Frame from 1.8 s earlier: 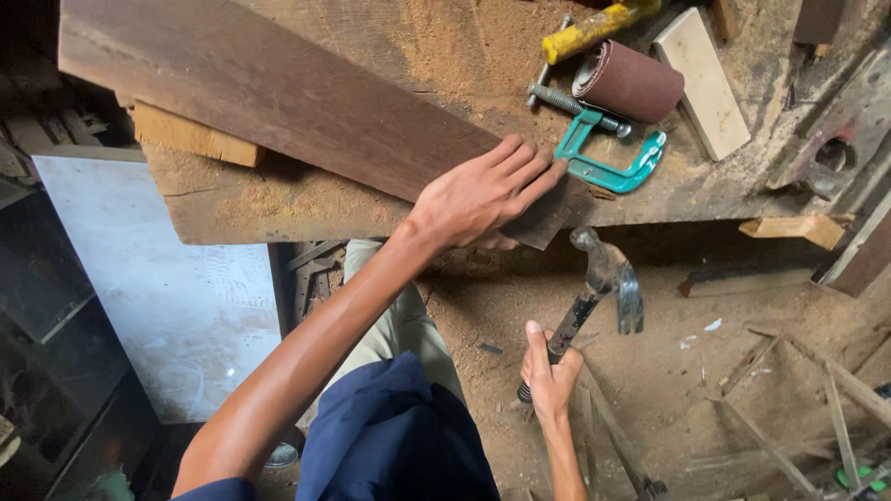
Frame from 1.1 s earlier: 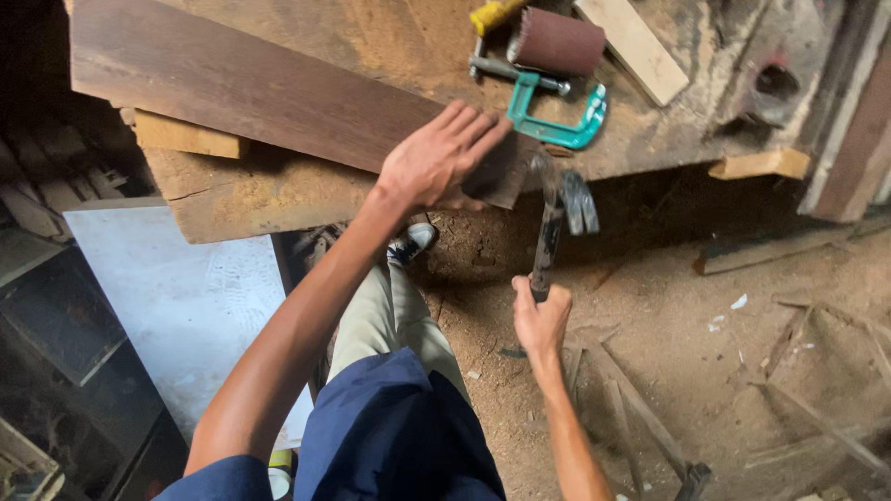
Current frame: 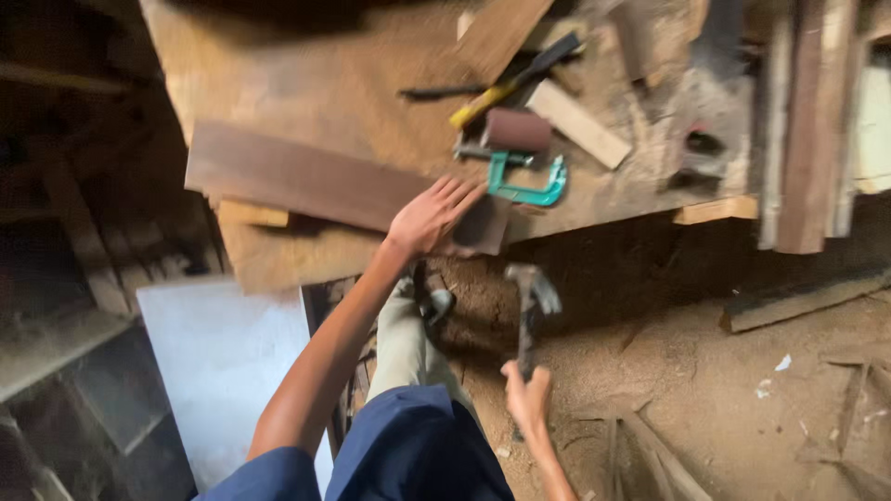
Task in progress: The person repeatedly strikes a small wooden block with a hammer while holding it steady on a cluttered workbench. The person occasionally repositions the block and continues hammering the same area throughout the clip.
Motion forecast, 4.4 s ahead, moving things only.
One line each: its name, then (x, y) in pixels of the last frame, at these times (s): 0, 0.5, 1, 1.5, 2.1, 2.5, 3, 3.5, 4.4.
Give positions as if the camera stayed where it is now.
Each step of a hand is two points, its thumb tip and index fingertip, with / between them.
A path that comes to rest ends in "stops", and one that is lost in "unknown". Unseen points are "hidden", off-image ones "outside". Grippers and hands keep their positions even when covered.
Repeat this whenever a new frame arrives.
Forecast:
claw hammer with black handle: (529, 320) (552, 307) (587, 291) (587, 274) (506, 305) (498, 308) (496, 308) (497, 305) (489, 307)
left hand: (454, 221)/(488, 174) (542, 205)/(545, 188) (551, 163)/(540, 152) (550, 173)/(542, 154) (470, 207)/(476, 196) (463, 196)/(475, 188) (460, 198)/(469, 192) stops
right hand: (507, 366)/(505, 379) (536, 340)/(544, 360) (579, 329)/(580, 354) (583, 316)/(588, 340) (493, 343)/(497, 367) (482, 353)/(485, 377) (479, 352)/(483, 379) (482, 352)/(488, 377) (475, 346)/(479, 370)

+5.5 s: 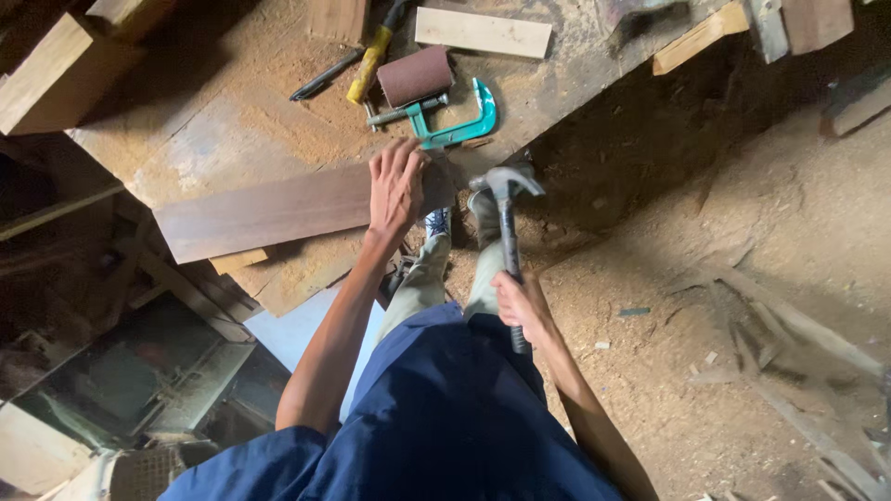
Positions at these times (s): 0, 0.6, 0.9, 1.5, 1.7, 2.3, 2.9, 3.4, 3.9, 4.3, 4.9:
claw hammer with black handle: (508, 244) (500, 258) (499, 258) (510, 248) (506, 252) (499, 251) (502, 250) (504, 248) (504, 240) (487, 222) (493, 218)
left hand: (421, 165)/(423, 151) (421, 165)/(419, 162) (419, 165)/(417, 162) (421, 166)/(421, 150) (424, 165)/(419, 154) (426, 169)/(429, 159) (427, 170)/(432, 158) (429, 171)/(433, 160) (430, 172)/(436, 158) (432, 178)/(436, 161) (436, 177)/(439, 160)
right hand: (494, 283)/(508, 297) (480, 291)/(496, 304) (476, 292)/(493, 306) (496, 288)/(505, 301) (492, 291)/(507, 304) (487, 296)/(502, 305) (489, 295)/(501, 305) (491, 293)/(505, 304) (498, 283)/(511, 305) (489, 262)/(504, 285) (496, 260)/(509, 282)

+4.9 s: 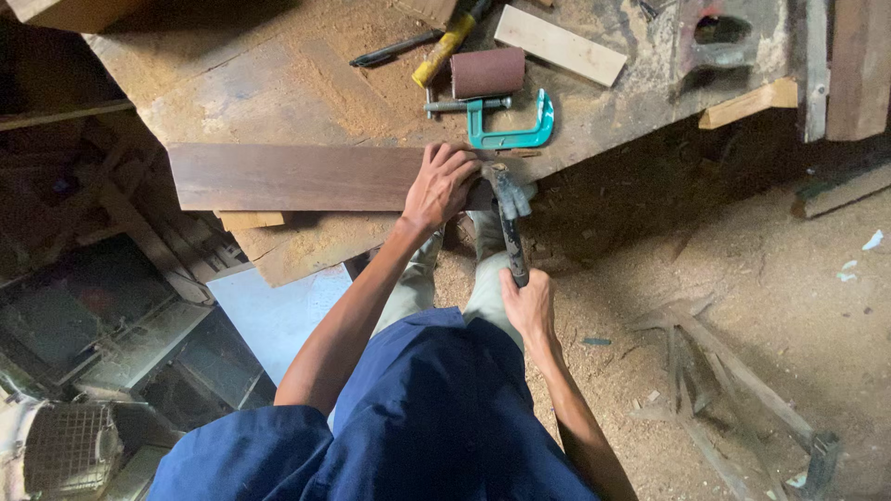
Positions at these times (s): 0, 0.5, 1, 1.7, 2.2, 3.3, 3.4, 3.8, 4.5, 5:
claw hammer with black handle: (512, 230) (519, 233) (522, 233) (513, 221) (533, 223) (535, 223) (522, 219) (532, 222) (545, 228) (514, 223)
left hand: (471, 177)/(478, 162) (478, 177)/(482, 162) (492, 168)/(503, 128) stops
right hand: (506, 271)/(515, 294) (510, 274)/(517, 298) (515, 274)/(520, 298) (511, 262)/(519, 286) (517, 264)/(520, 286) (515, 262)/(519, 283) (517, 264)/(519, 283) (520, 264)/(524, 286) (527, 262)/(525, 282) (513, 262)/(521, 283)

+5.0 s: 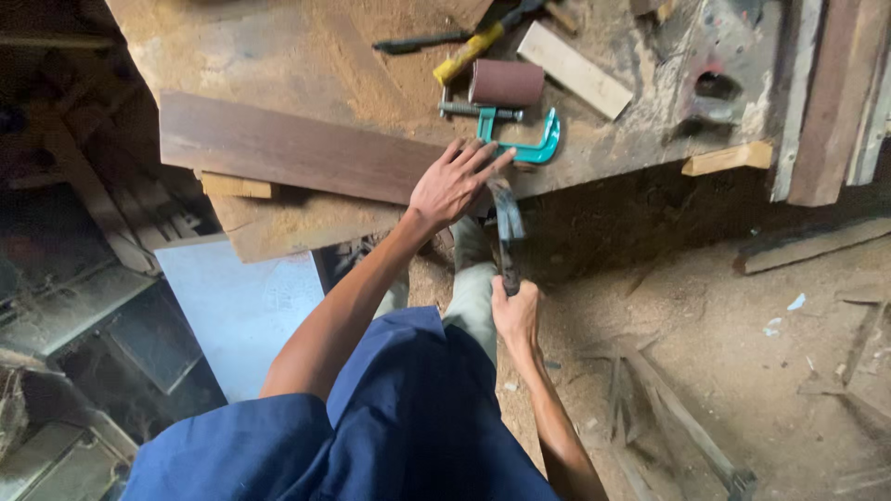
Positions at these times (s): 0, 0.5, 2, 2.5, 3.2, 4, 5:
claw hammer with black handle: (505, 241) (540, 257) (517, 239) (540, 263) (544, 257) (522, 243) (542, 259)
left hand: (492, 186)/(513, 146) (492, 183)/(509, 148) (482, 184)/(513, 146) (495, 181)/(509, 145) (494, 179)/(509, 140) (502, 187)/(533, 160) (503, 188)/(532, 158)

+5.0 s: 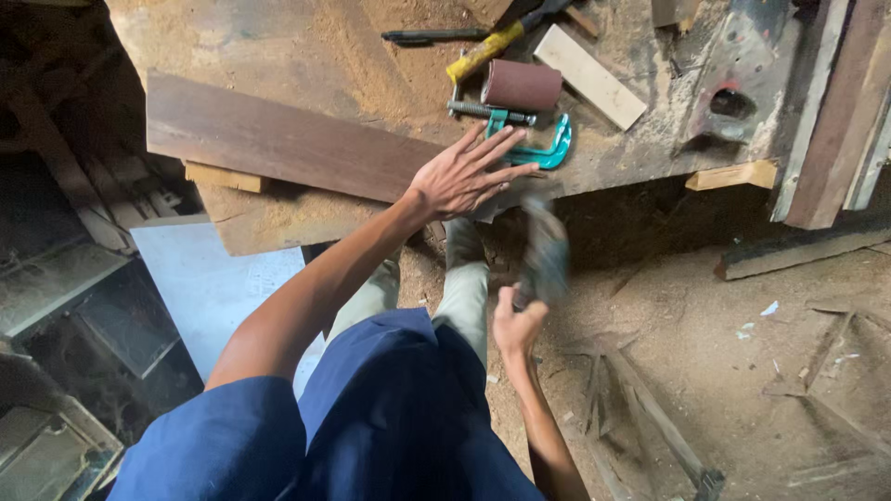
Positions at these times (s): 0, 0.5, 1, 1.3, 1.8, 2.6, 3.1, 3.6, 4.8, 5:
claw hammer with black handle: (539, 264) (534, 252) (523, 255) (536, 283) (547, 265) (534, 251) (527, 217) (507, 227) (620, 166) (602, 171)
left hand: (506, 191)/(539, 163) (503, 190)/(534, 162) (503, 188)/(535, 158) (502, 189)/(533, 158) (474, 225)/(488, 138) (437, 225)/(453, 142) (432, 227)/(445, 147) (434, 224)/(442, 147) (408, 231)/(422, 158) (408, 227)/(415, 159)
right hand: (504, 288)/(501, 308) (508, 288)/(506, 307) (502, 281)/(504, 301) (504, 288)/(502, 307) (521, 299)/(520, 316) (509, 300)/(512, 293) (512, 266)/(533, 254) (501, 278)/(522, 261) (764, 173)/(718, 225) (712, 197)/(675, 231)

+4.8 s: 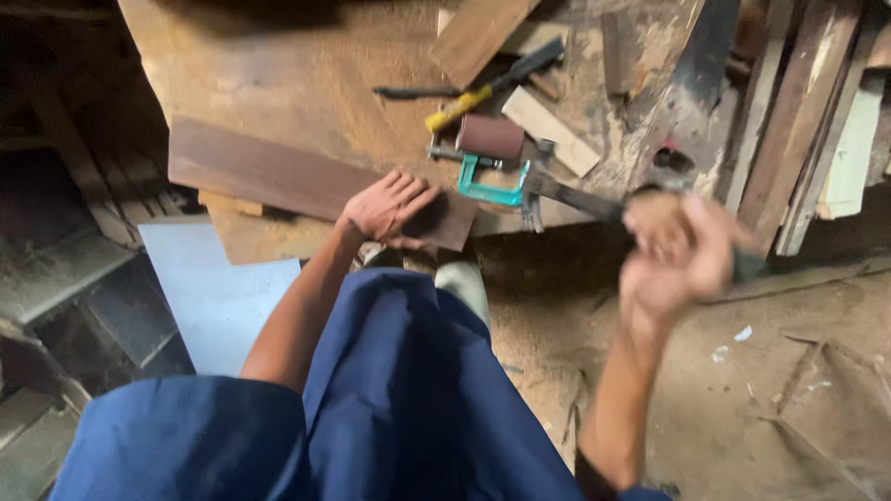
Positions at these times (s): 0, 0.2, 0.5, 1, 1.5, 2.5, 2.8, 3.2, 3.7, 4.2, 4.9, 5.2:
claw hammer with black handle: (596, 207) (584, 209) (637, 228) (615, 276) (607, 284) (605, 315) (573, 312) (487, 317) (473, 370) (518, 342) (533, 319) (540, 316)
left hand: (419, 248)/(434, 185) (418, 244)/(428, 186) (428, 247)/(433, 179) (537, 189)/(519, 209) (619, 158)/(615, 149) (589, 173)/(587, 164) (486, 209)/(480, 200) (402, 229)/(401, 221) (469, 236)/(471, 225) (553, 145)/(572, 137) (540, 149)/(550, 138) (501, 194)/(501, 178)
right hand: (704, 221)/(671, 259) (671, 235)/(643, 261) (762, 290)/(725, 305) (676, 355)/(640, 314) (576, 309)/(568, 334) (577, 337)/(570, 354) (548, 330)/(548, 349) (456, 347)/(455, 359) (440, 390)/(436, 414) (496, 370)/(493, 391) (516, 354)/(522, 378) (517, 345)/(517, 364)

